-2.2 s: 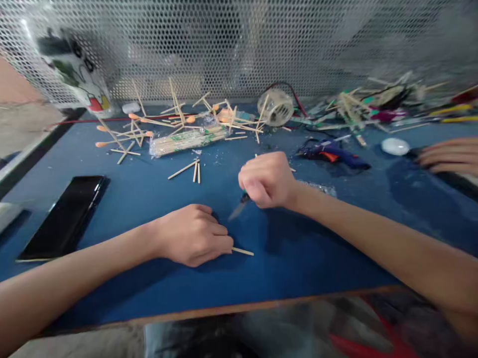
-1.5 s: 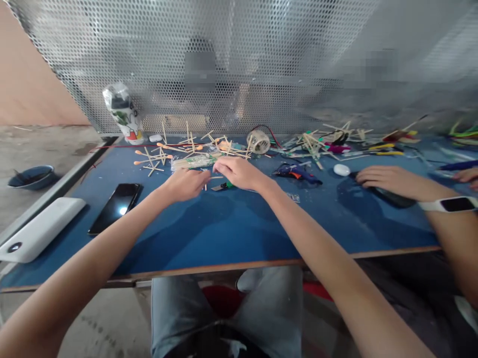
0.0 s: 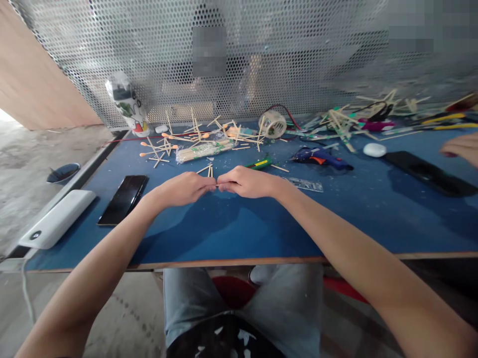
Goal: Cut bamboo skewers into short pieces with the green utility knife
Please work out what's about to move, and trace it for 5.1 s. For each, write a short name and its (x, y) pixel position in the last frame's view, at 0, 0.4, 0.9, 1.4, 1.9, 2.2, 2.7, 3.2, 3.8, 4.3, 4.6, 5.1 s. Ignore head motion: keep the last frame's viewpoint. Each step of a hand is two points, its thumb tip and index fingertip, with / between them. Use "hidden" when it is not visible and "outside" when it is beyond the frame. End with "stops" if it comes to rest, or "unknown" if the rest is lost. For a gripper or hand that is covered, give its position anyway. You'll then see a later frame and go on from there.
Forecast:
green utility knife: (259, 165) (259, 165) (259, 165) (259, 165) (259, 165) (259, 165) (259, 165) (236, 171) (251, 135) (233, 190) (235, 195) (236, 203)
bamboo skewer piece: (217, 185) (215, 185) (215, 183) (215, 171) (204, 166) (209, 168) (207, 169) (202, 176) (206, 189) (210, 199) (212, 205) (213, 209)
left hand: (208, 188)/(214, 193) (209, 189)/(210, 197) (209, 183)/(210, 188) (208, 173)/(213, 176) (200, 166)/(202, 170) (206, 169)/(209, 169) (205, 168)/(201, 162) (201, 178)/(203, 179) (212, 203)/(214, 209) (212, 202)/(213, 201) (212, 202)/(213, 206) (211, 206)/(215, 212)
right hand: (221, 188)/(225, 196) (223, 189)/(229, 196) (220, 183)/(221, 191) (219, 172)/(217, 179) (231, 158)/(224, 161) (233, 156)/(226, 154) (231, 163)/(235, 160) (232, 167)/(234, 164) (245, 133)/(243, 138) (227, 198)/(234, 193) (229, 200)/(236, 194) (228, 208)/(235, 201)

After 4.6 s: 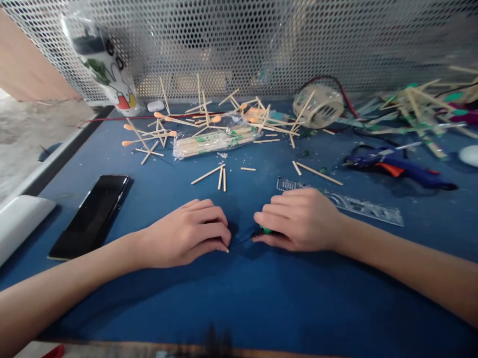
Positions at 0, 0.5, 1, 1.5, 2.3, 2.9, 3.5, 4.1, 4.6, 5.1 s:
green utility knife: (265, 231) (266, 244) (265, 245) (264, 244) (289, 268) (272, 238) (271, 239) (271, 242) (270, 238) (270, 238)
bamboo skewer piece: (225, 248) (227, 259) (227, 259) (227, 258) (227, 259) (228, 249) stops
left hand: (227, 244)/(226, 247) (224, 252)/(230, 263) (225, 252)/(230, 262) (227, 253)/(229, 259) (227, 254)/(229, 262) (226, 242)/(231, 252) stops
right hand: (255, 241)/(264, 224) (253, 254)/(262, 237) (253, 253)/(262, 237) (255, 254)/(262, 237) (276, 256)/(281, 268) (253, 247)/(266, 242) (255, 245)/(266, 244) (258, 246)/(267, 250) (254, 245)/(268, 246) (258, 237)/(265, 243)

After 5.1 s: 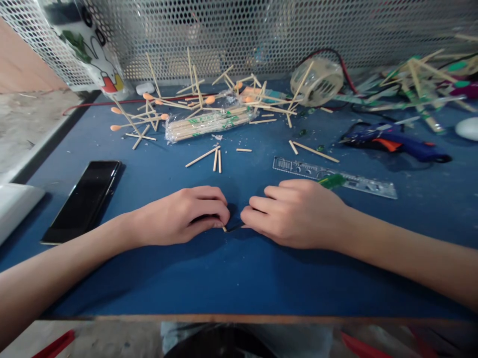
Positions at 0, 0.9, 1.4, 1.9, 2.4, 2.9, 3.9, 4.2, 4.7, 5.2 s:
right hand: (252, 213)/(260, 219) (248, 219)/(263, 216) (249, 218)/(264, 218) (251, 217)/(260, 219) (243, 225)/(260, 219) (240, 225)/(255, 216) (242, 222)/(258, 218) (245, 218)/(253, 218) (253, 220)/(255, 225) (241, 226)/(258, 224)

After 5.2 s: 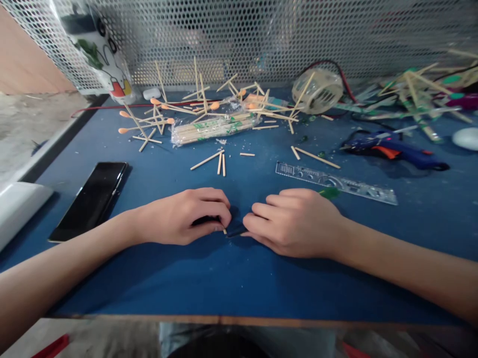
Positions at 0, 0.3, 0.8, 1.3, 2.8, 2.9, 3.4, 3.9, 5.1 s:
green utility knife: (265, 221) (266, 220) (268, 220) (265, 220) (268, 222) (269, 219) (323, 93) (263, 151) (261, 164)
left hand: (222, 223)/(226, 232) (222, 225)/(226, 232) (223, 226)/(226, 233) (222, 223)/(224, 232) (223, 227)/(226, 234) (224, 231)/(226, 236) (234, 237)/(228, 228) (212, 174)/(214, 162) (230, 175)/(231, 160)
right hand: (246, 227)/(262, 226) (251, 222)/(256, 228) (247, 227)/(259, 226) (247, 226)/(258, 226) (247, 227)/(256, 227) (249, 230)/(260, 228) (279, 98)/(282, 94) (249, 161)/(253, 148) (244, 183)/(242, 167)

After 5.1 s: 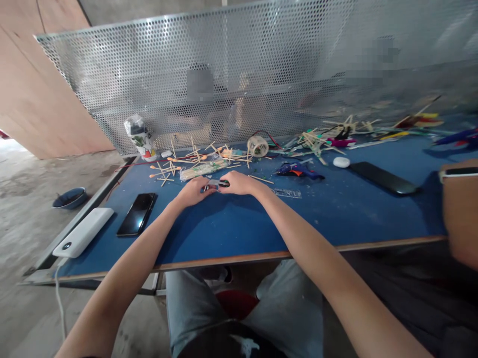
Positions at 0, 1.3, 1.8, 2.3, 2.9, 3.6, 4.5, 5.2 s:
green utility knife: (227, 184) hidden (232, 177) (229, 178) (234, 173) (233, 174) (230, 177) (232, 179)
bamboo skewer piece: hidden hidden hidden (213, 202) (213, 202) (213, 201) (210, 175) (212, 174)
left hand: (213, 191)/(214, 184) (210, 188)/(209, 181) (213, 182)/(208, 173) (213, 179)/(210, 171) (212, 183)/(211, 179) (213, 195)/(213, 191) (208, 174)/(209, 171) (211, 176)/(210, 168)

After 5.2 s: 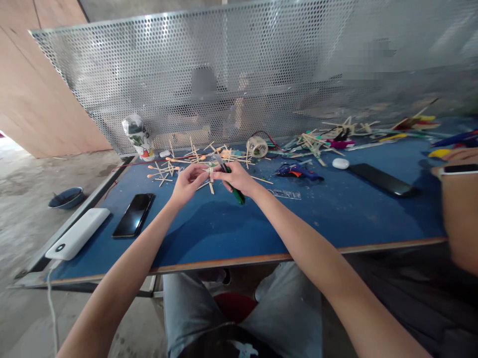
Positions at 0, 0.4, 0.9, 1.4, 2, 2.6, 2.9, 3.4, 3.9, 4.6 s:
green utility knife: (231, 180) (231, 179) (230, 178) (233, 173) (241, 169) (256, 153) (255, 175) (233, 197) (229, 172) (239, 197)
bamboo skewer piece: (211, 175) (212, 177) (211, 176) (209, 178) (210, 188) stops
longer bamboo skewer piece: (202, 186) (202, 186) (202, 186) (202, 186) (202, 186) (205, 186) (202, 183) (205, 179) (224, 184) hidden
clear plastic ruler: (279, 194) (279, 194) (279, 194) (279, 194) (279, 194) (279, 194) (267, 191) (252, 214) (249, 220) (248, 210)
left hand: (210, 176)/(209, 168) (214, 185)/(212, 170) (214, 184)/(211, 170) (213, 185)/(210, 172) (208, 189)/(209, 182) (201, 189)/(200, 184) (199, 188)/(198, 183) (208, 184)/(208, 180) (219, 185)/(218, 184) (225, 221)/(217, 216)
right hand: (210, 173)/(213, 178) (209, 177)/(213, 179) (209, 178)/(212, 179) (216, 164)/(214, 167) (225, 156)/(223, 156) (238, 157)/(239, 154) (245, 176)/(248, 173) (228, 195)/(228, 192) (217, 174)/(222, 178) (232, 200)/(231, 201)

